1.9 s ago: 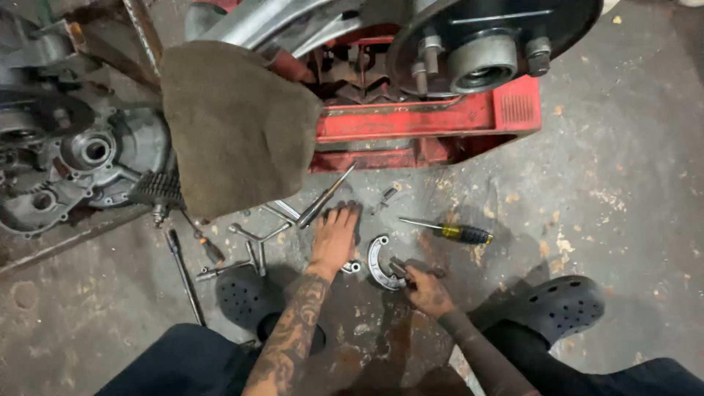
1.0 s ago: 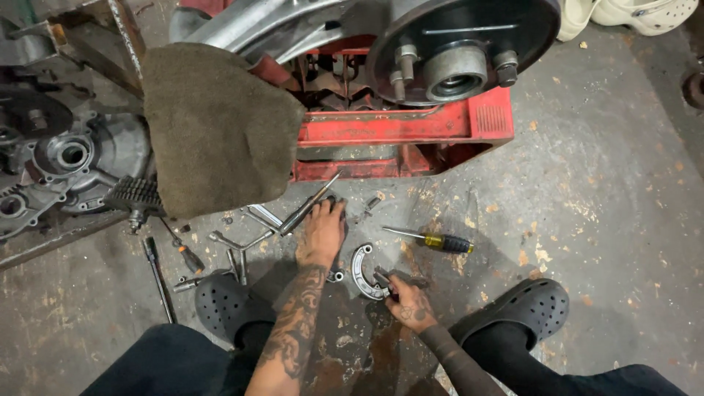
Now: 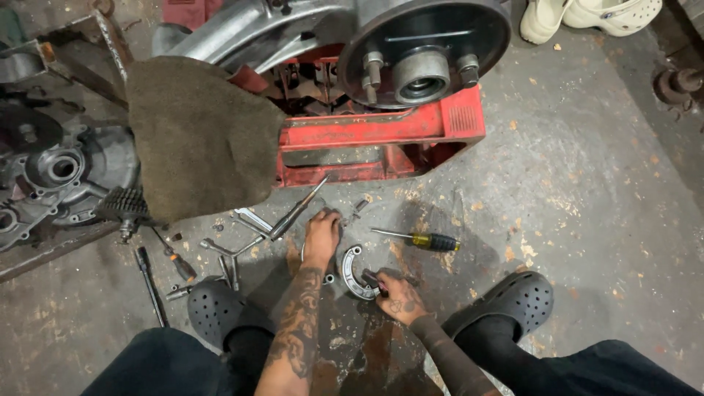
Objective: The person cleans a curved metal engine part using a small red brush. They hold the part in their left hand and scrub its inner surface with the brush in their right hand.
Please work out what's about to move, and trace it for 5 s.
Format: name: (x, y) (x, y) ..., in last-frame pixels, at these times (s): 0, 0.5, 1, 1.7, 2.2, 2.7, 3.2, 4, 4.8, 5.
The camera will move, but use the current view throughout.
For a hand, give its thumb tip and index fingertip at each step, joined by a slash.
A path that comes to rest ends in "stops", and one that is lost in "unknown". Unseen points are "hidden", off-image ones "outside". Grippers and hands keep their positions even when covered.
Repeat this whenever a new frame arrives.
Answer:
curved silver brake shoe: (349, 278) (351, 279) (350, 283) (351, 279) (347, 282) (356, 280) (357, 281) (357, 279) (323, 344) (308, 365)
small red brush: (376, 279) (376, 279) (376, 283) (374, 281) (374, 282) (392, 272) (394, 273) (393, 272) (373, 314) (358, 344)
left hand: (336, 223)/(340, 217) (327, 228)/(324, 221) (320, 258)/(300, 240) (311, 251)/(304, 233) (330, 244)/(333, 220) (335, 232)/(337, 226) (321, 232)/(318, 221) (362, 298)/(367, 277) (333, 390)/(339, 364) outside/(318, 393)
right hand: (383, 298)/(378, 286) (380, 296)/(375, 282) (380, 299)/(374, 286) (376, 298)/(375, 270) (377, 298)/(371, 281) (389, 288)/(391, 269) (389, 285)/(392, 273) (386, 281)/(390, 273) (383, 269)/(375, 301) (331, 322)/(331, 305)

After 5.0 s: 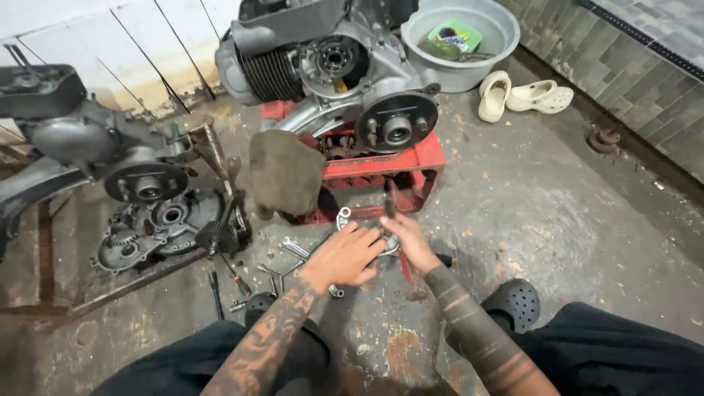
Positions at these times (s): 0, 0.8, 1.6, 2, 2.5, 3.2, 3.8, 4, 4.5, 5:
curved silver brake shoe: (368, 242) (365, 159) (388, 143) (384, 121) (379, 124) (384, 129) (380, 132) (378, 130) (385, 136) (380, 139)
small red brush: (398, 240) (440, 150) (439, 99) (438, 84) (448, 111) (433, 120) (456, 104) (441, 111) (445, 111) hidden
left hand: (374, 266)/(377, 246) (372, 174)/(372, 143) (336, 103)/(401, 105) (321, 95)/(379, 80) (344, 109)/(376, 90) (346, 118)/(382, 99) (345, 120)/(379, 103) (342, 121)/(365, 110) (349, 126)/(382, 114) (344, 128)/(381, 113)
right hand: (382, 219)/(380, 219) (422, 142)/(419, 133) (420, 86)/(417, 78) (439, 88)/(446, 75) (417, 121)/(415, 113) (403, 136)/(401, 130) (412, 124)/(427, 125) (408, 129)/(416, 129) (411, 132)/(413, 133) (434, 117)/(438, 103)

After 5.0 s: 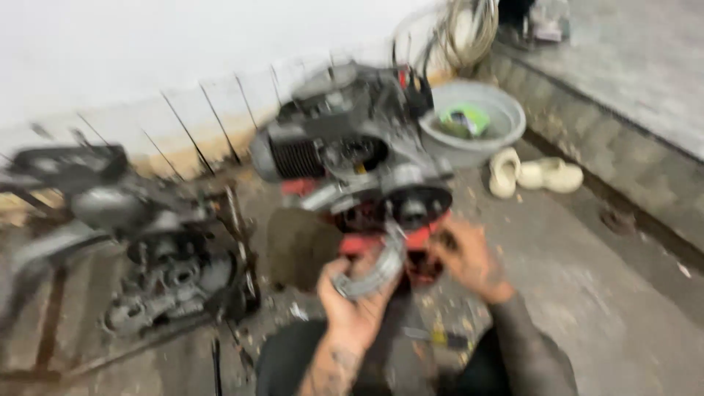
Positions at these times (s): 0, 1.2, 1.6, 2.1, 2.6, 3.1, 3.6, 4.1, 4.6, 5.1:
curved silver brake shoe: (380, 273) (324, 319) (384, 288) (398, 298) (400, 300) (405, 305) (412, 319) (420, 325) stops
small red brush: hidden (409, 380) (465, 336) (467, 284) (441, 310) (458, 299) (490, 288) (456, 323) (494, 289) (480, 290)
left hand: (344, 265)/(380, 245) (286, 315)/(314, 290) (312, 271)/(371, 246) (328, 278)/(385, 258) (357, 289)/(388, 270) (361, 290)/(396, 276) (371, 291)/(418, 284) (378, 290)/(427, 290) (376, 290)/(432, 291) (378, 300)/(434, 287)
right hand: (433, 247)/(436, 233) (413, 377)/(412, 377) (486, 343)/(458, 326) (478, 307)/(474, 266) (462, 316)/(443, 300) (472, 303)/(462, 292) (488, 302)/(481, 288) (473, 322)/(466, 312) (499, 303)/(492, 285) (488, 301)/(484, 286)

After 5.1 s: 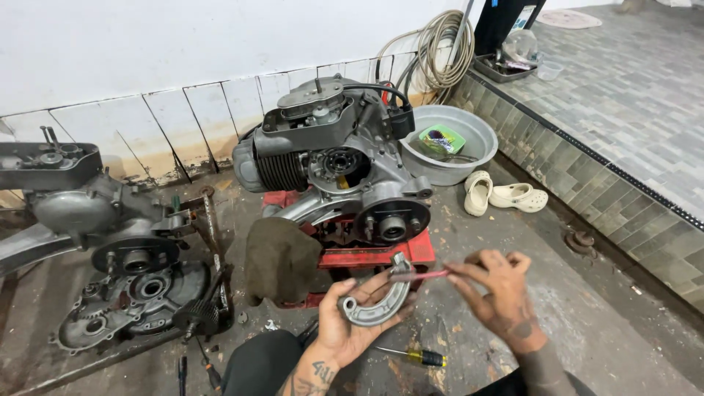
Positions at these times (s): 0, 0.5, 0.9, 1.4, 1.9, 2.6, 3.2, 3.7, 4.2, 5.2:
curved silver brake shoe: (388, 307) (385, 308) (384, 300) (379, 298) (383, 303) (372, 290) (374, 292) (376, 292) (379, 293) (391, 309)
small red brush: (440, 273) (428, 269) (436, 262) (430, 264) (434, 264) (419, 283) (401, 304) (420, 281) (397, 301) (449, 269)
left hand: (350, 281)/(400, 272) (350, 294)/(397, 272) (346, 295)/(388, 266) (354, 300)/(385, 260) (358, 306)/(387, 264) (341, 305)/(372, 255) (346, 312)/(369, 256) (341, 306)/(376, 257) (339, 304)/(376, 261) (363, 315)/(398, 275)
right hand: (446, 282)/(443, 269) (438, 277)/(434, 263) (442, 272)/(439, 259) (439, 272)/(435, 260) (443, 270)/(441, 256) (425, 292)/(419, 280) (413, 305)/(406, 293) (424, 293)/(417, 280) (406, 307)/(397, 292) (457, 276)/(452, 264)

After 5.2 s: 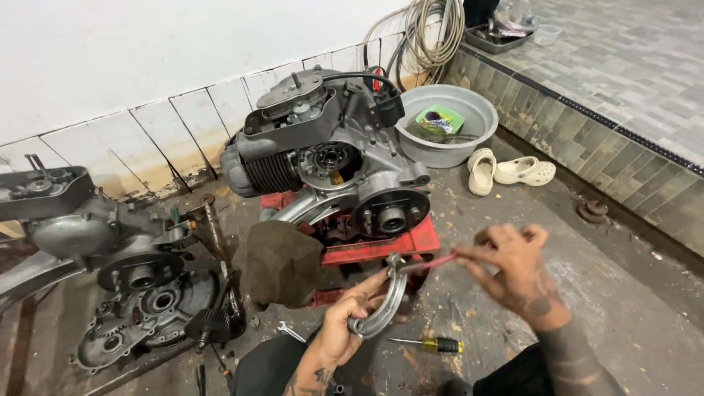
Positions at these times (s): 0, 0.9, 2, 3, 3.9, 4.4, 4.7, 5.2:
curved silver brake shoe: (389, 306) (389, 305) (375, 297) (380, 310) (363, 295) (352, 293) (360, 294) (366, 296)
small red brush: (445, 259) (452, 240) (454, 236) (433, 244) (426, 254) stops
left hand: (361, 315)/(395, 270) (372, 324)/(390, 266) (381, 327)/(392, 265) (369, 282)/(391, 282) (353, 280)/(358, 270) (343, 277)/(352, 266) (350, 280)/(364, 270) (355, 282)/(362, 275)
right hand: (455, 265)/(448, 254) (457, 253)/(453, 239) (459, 246)/(456, 233) (422, 261)/(413, 260) (429, 258)/(432, 258) (431, 254)/(434, 253) (427, 261)/(431, 251) (426, 258)/(432, 251)

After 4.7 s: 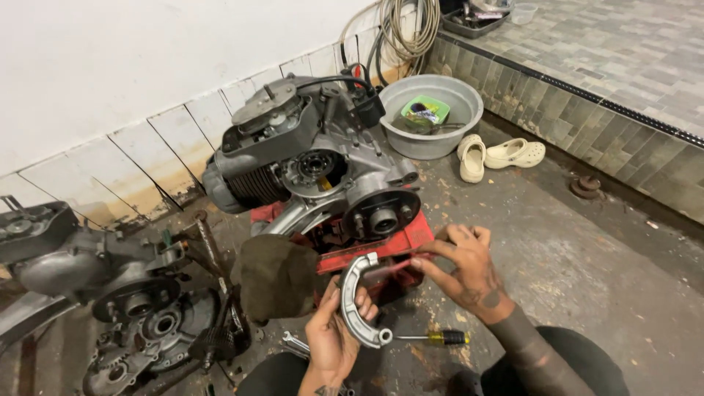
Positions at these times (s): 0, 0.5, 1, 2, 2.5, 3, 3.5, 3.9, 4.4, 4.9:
curved silver brake shoe: (350, 307) (357, 307) (354, 312) (351, 306) (357, 311) (355, 312) (358, 306) (371, 297) (369, 306) (361, 307)
small red brush: (409, 263) (411, 259) (411, 265) (393, 303) (403, 311) (415, 260) (405, 278) (415, 262) (405, 286) (414, 270)
left hand: (338, 293)/(352, 281) (344, 294)/(352, 285) (344, 294)/(354, 287) (339, 287)/(350, 283) (350, 294)/(360, 289) (344, 289)/(366, 284) (348, 291)/(362, 281) (373, 314)/(369, 286) (373, 328)/(368, 292) (355, 319)/(365, 293)
right hand: (414, 265)/(418, 254) (413, 262)/(419, 253) (406, 271)/(415, 254) (392, 306)/(409, 293) (404, 312)/(419, 297) (409, 267)/(432, 259) (409, 277)/(427, 270) (416, 266)/(430, 262) (411, 284)/(422, 278) (413, 276)/(426, 271)

